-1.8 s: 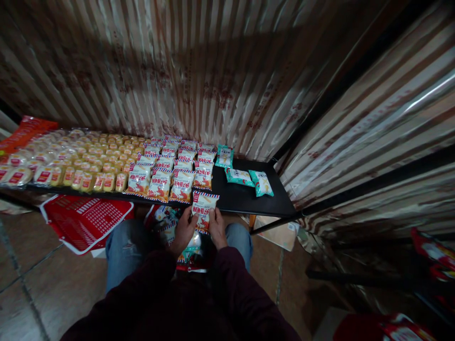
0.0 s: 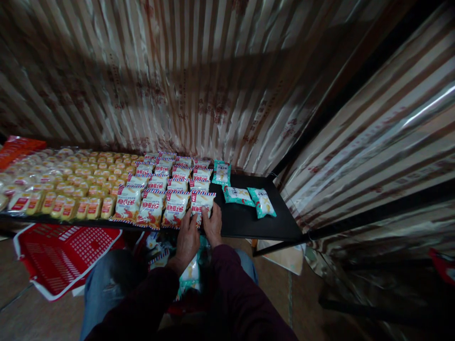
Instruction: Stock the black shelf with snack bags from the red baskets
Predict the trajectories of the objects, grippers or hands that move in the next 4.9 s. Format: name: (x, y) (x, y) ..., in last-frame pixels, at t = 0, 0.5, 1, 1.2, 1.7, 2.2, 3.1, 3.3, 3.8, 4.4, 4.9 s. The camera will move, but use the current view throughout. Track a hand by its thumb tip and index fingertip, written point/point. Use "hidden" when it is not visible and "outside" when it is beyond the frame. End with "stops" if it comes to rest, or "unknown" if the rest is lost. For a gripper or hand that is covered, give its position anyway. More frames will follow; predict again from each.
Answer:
white and orange snack bag with striped edges: (201, 207) (200, 208) (199, 206) (200, 206) (200, 206) (199, 206) (185, 214) stops
left hand: (194, 229)/(199, 214) (186, 224)/(184, 210) (186, 221)/(182, 206) (187, 221)/(182, 206) (187, 221)/(184, 207) (187, 220)/(184, 207) (165, 197)/(163, 185) (165, 194)/(163, 182) (165, 195)/(162, 185) stops
right hand: (205, 208)/(209, 201) (204, 207)/(212, 200) (203, 207)/(211, 200) (201, 208)/(215, 199) (196, 210)/(204, 197) (195, 211)/(207, 198) (166, 169)/(166, 159) (163, 166)/(166, 158) (164, 168)/(164, 162) (163, 170)/(163, 162) (160, 172)/(161, 166)

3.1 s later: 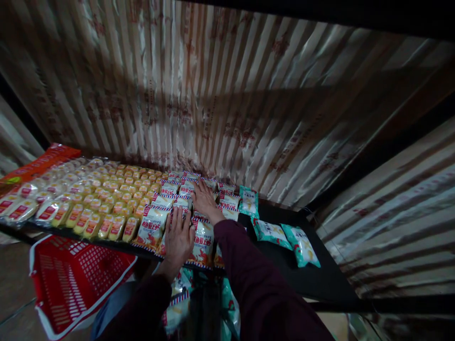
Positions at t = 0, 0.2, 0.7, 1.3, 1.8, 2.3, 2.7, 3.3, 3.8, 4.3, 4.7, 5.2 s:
left hand: (191, 227)/(190, 212) (191, 222)/(190, 208) (191, 224)/(188, 211) (191, 226)/(189, 214) (189, 226)/(187, 214) (186, 227)/(186, 217) (186, 226)/(187, 217) (189, 225)/(189, 216) (189, 224)/(189, 216) (189, 224)/(189, 215) (192, 224)/(190, 214) (185, 244)/(186, 227)
right hand: (193, 193)/(194, 182) (189, 188)/(191, 180) (188, 191)/(189, 183) (187, 192)/(187, 183) (184, 194)/(184, 187) (182, 197)/(183, 186) (181, 195)/(183, 187) (191, 187)/(192, 190) (190, 188)/(189, 189) (193, 183)/(191, 185) (189, 188)/(190, 181) (194, 233)/(196, 219)

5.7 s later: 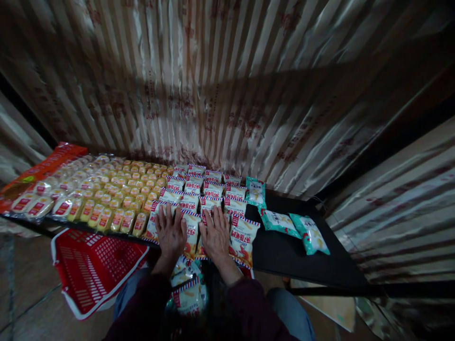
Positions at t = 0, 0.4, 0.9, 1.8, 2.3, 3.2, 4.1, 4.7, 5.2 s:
white and orange snack bag with striped edges: hidden hidden hidden hidden hidden hidden hidden (190, 300) (205, 309)
left hand: (183, 222)/(181, 207) (181, 218)/(178, 204) (183, 218)/(180, 203) (219, 245)/(220, 228) (219, 246)/(220, 229) (221, 255)/(222, 236) (215, 273)/(218, 254) (186, 318)/(176, 294) (198, 323)/(192, 289)
right hand: (202, 223)/(205, 211) (200, 234)/(204, 217) (201, 235)/(205, 218) (230, 240)/(234, 224) (234, 240)/(236, 226) (238, 243)/(246, 227) (243, 250)/(251, 233) (199, 328)/(198, 296) (208, 317)/(215, 290)

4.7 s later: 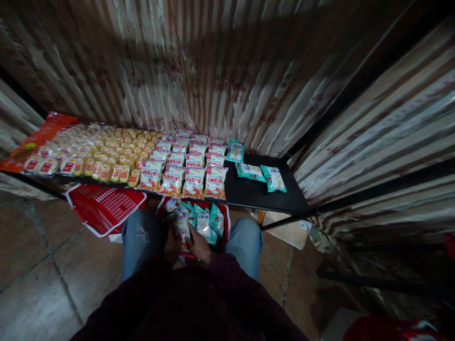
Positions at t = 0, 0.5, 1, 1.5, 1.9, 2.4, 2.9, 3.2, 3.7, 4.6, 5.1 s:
white and orange snack bag with striped edges: (181, 225) (192, 230) (194, 226) (193, 226) (194, 230) (195, 229) (190, 228) (185, 224) (187, 225) (180, 226) (184, 229)
left hand: (179, 235)/(172, 224) (187, 236)/(183, 220) (189, 233)/(187, 218) (192, 233)/(189, 221) (192, 234)/(188, 222) (191, 227)/(192, 227) (183, 224)/(186, 224) (177, 220)/(181, 220) (178, 220)/(178, 217) (180, 223)/(181, 214) (182, 222)/(189, 218)
right hand: (187, 238)/(187, 222) (194, 232)/(200, 219) (195, 228)/(198, 218) (196, 228)/(198, 217) (198, 223)/(195, 218) (201, 221)/(198, 217) (200, 218)/(195, 219) (196, 213)/(191, 216) (189, 216)/(189, 213) (190, 223)/(188, 214) (196, 222)/(192, 216)

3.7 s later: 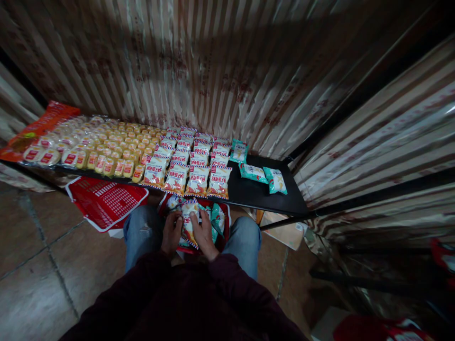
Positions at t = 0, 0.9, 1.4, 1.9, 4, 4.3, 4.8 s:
white and orange snack bag with striped edges: (191, 223) (184, 224) (187, 226) (195, 223) (223, 197) (223, 190) (224, 185)
left hand: (183, 217)/(181, 214) (184, 220)/(185, 212) (186, 220)/(192, 216) (194, 216)/(198, 212) (215, 213)/(219, 200) (217, 203)/(220, 191) (218, 196)/(222, 186)
right hand: (193, 213)/(193, 210) (194, 220)/(192, 212) (199, 220)/(196, 213) (208, 220)/(205, 214) unknown

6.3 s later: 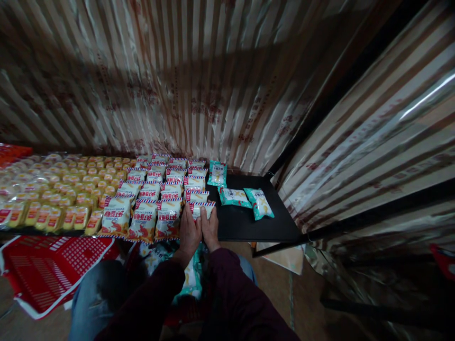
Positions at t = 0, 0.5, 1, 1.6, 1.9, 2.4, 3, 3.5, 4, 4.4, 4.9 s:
white and orange snack bag with striped edges: (202, 214) (203, 212) (202, 209) (202, 208) (202, 208) (200, 206) (197, 205) (199, 207) (195, 210) stops
left hand: (197, 218)/(188, 204) (197, 215)/(189, 201) (198, 211)/(190, 197) (199, 213)/(190, 199) (198, 213)/(190, 200) (196, 212)/(189, 199) (197, 212)/(191, 200) (197, 214)/(190, 201) (187, 243)/(191, 229) (166, 275)/(172, 260) (151, 261)/(146, 245)
right hand: (203, 209)/(207, 202) (203, 206)/(205, 204) (204, 202)/(205, 200) (205, 204)/(208, 200) (205, 208)/(210, 201) (202, 206)/(205, 198) (200, 205)/(204, 199) (202, 209)/(209, 200) (198, 233)/(200, 219) (176, 281)/(169, 265) (166, 270)/(168, 250)

